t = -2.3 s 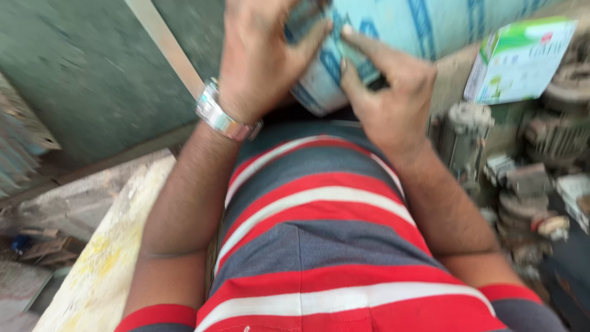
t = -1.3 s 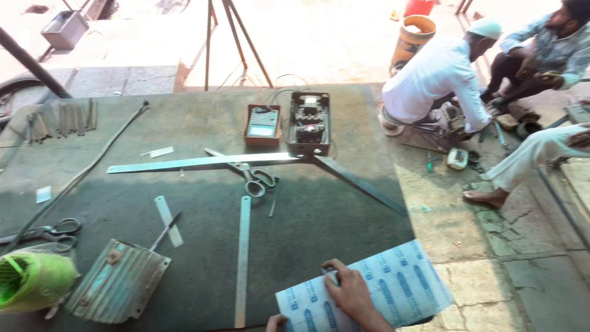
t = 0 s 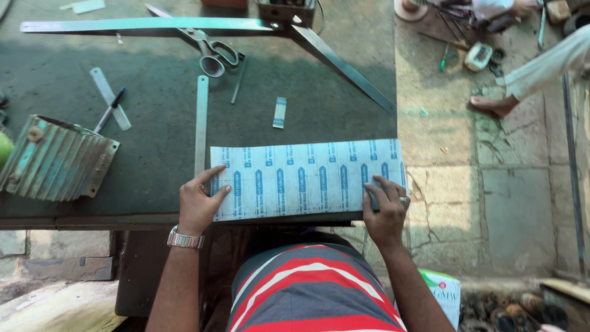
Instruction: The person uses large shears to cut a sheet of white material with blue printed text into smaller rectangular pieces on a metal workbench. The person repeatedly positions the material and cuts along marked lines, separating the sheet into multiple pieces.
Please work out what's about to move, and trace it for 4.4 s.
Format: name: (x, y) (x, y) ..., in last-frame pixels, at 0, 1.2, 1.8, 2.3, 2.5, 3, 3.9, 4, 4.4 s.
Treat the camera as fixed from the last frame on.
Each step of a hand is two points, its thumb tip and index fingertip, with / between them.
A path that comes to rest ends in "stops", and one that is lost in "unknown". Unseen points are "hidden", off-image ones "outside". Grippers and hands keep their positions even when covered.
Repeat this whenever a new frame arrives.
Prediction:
white sheet with blue print: (307, 179) (294, 178) (296, 178) stops
left hand: (229, 188)/(223, 166) (224, 190)/(222, 176) (224, 190)/(221, 177) (225, 189)/(222, 177) (225, 188)/(222, 176) (224, 186)/(221, 172) (212, 182)/(220, 172) (210, 182)/(218, 172) (206, 184)/(216, 171)
right hand: (368, 197)/(368, 187) (301, 212)/(311, 195) (285, 216)/(291, 201) (270, 216)/(277, 200) (267, 216)/(273, 202) (247, 220)/(255, 190) (234, 227)/(228, 194) (227, 223)/(226, 189) (228, 229)/(221, 197)

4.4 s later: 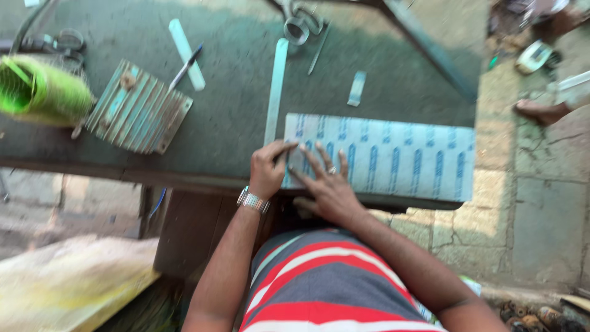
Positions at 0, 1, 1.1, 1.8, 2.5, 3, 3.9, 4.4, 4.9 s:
white sheet with blue print: (380, 157) (386, 156) (388, 154) (387, 155) (383, 155) (393, 154) (390, 151) (395, 158) (395, 158)
large metal shears: (288, 9) (288, 9) (288, 9) (288, 9) outside (373, 61) (431, 115) (387, 129) (386, 130)
left hand: (282, 154)/(294, 142) (304, 130)/(308, 122) (339, 142)/(349, 127) (332, 58)/(319, 21) (292, 39)/(305, 20) (381, 141)/(372, 135) (408, 190)/(408, 177) (375, 172)/(389, 166) (371, 167)/(372, 145)
right hand: (296, 202)/(292, 169) (381, 165)/(387, 157) (381, 166)/(386, 157) (384, 165)/(386, 157) (381, 164)/(382, 158) (385, 161)/(387, 154) (408, 147)/(412, 142) (410, 153)/(406, 141) (383, 168)/(388, 163)

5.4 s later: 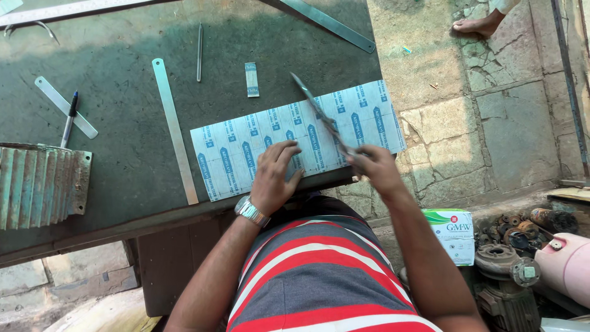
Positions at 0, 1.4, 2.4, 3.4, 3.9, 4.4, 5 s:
white sheet with blue print: (297, 140) (303, 146) (305, 146) (309, 145) (310, 165) (317, 170) (318, 176)
large metal shears: (330, 124) (374, 132) (373, 130) (368, 229) (343, 219) (347, 215) (345, 212)
left hand: (300, 172)/(297, 152) (192, 156)/(165, 133) (309, 176)/(317, 156) (324, 164)/(327, 170) (322, 189)/(324, 188) (317, 202)/(328, 186) (324, 195)/(325, 191)
right hand: (349, 156)/(348, 157) (368, 160)/(373, 175) (363, 161)/(364, 167) (376, 260)/(362, 264) (350, 252)/(333, 253) (348, 251)/(343, 252) (343, 249)/(341, 253)

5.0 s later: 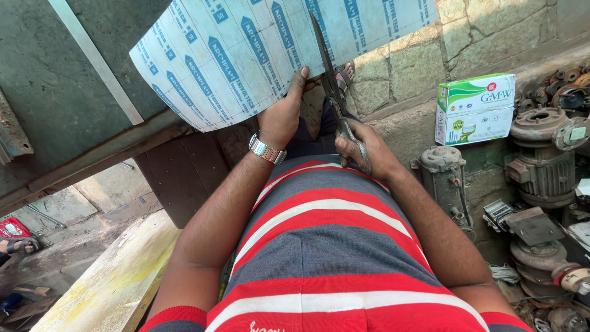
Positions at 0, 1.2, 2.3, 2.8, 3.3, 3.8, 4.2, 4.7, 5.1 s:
white sheet with blue print: (281, 37) (275, 51) (278, 56) stops

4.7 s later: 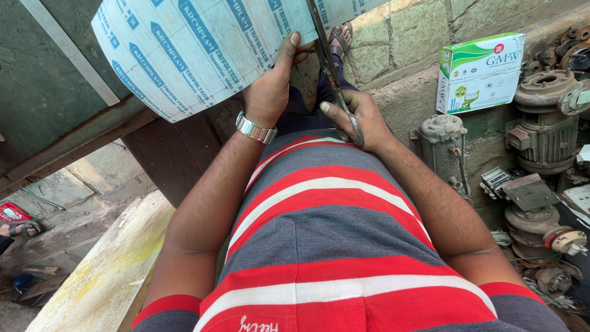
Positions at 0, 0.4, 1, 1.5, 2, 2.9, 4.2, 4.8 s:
white sheet with blue print: (261, 23) (261, 23) (261, 23) (263, 25) (263, 25) (265, 22) (275, 28) (276, 28)
large metal shears: (327, 61) (327, 61) (328, 61) (331, 62) (330, 61) (333, 62) (331, 48) (332, 47)
left hand: (298, 38)/(299, 32) (299, 37)/(300, 29) (300, 34)/(300, 27) (303, 36)/(305, 28) (305, 37)/(307, 25) (306, 38)/(308, 26) (309, 59)/(315, 67) (309, 60)/(313, 67)
right hand: (323, 107)/(335, 119) (323, 106)/(336, 119) (323, 107)/(336, 120) (324, 108)/(337, 122) (325, 107)/(338, 121) (325, 109)/(336, 122) (321, 93)/(323, 88) (322, 90)/(320, 87)

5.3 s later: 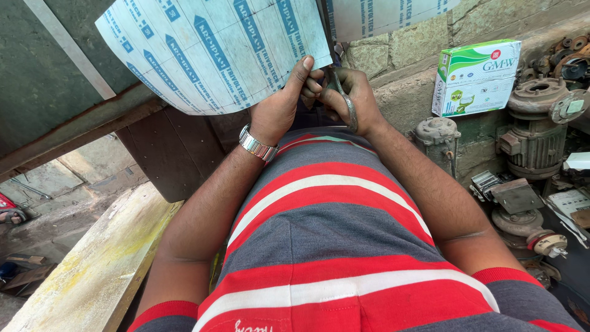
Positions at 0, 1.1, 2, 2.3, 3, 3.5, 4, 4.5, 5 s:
white sheet with blue print: (277, 30) (277, 30) (277, 26) (277, 25) (278, 26) (279, 25) (281, 21) (269, 13) (281, 39)
large metal shears: (332, 50) (332, 49) (334, 46) (333, 46) (334, 46) (334, 46) (338, 43) (336, 35) (339, 25)
left hand: (309, 64)/(313, 67) (309, 65)/(313, 68) (311, 61)/(313, 63) (311, 62)/(313, 64) (313, 63)/(317, 66) (314, 61)/(319, 66) (315, 59)/(322, 64) (227, 48)/(230, 37) (255, 84)/(241, 71)
right hand: (321, 92)/(319, 89) (319, 88)/(319, 91) (318, 86)/(321, 91) (316, 85)/(319, 90) (317, 85)/(323, 92) (317, 85)/(323, 91) (319, 84)/(324, 90) (321, 82)/(335, 94) (327, 71)/(332, 79)

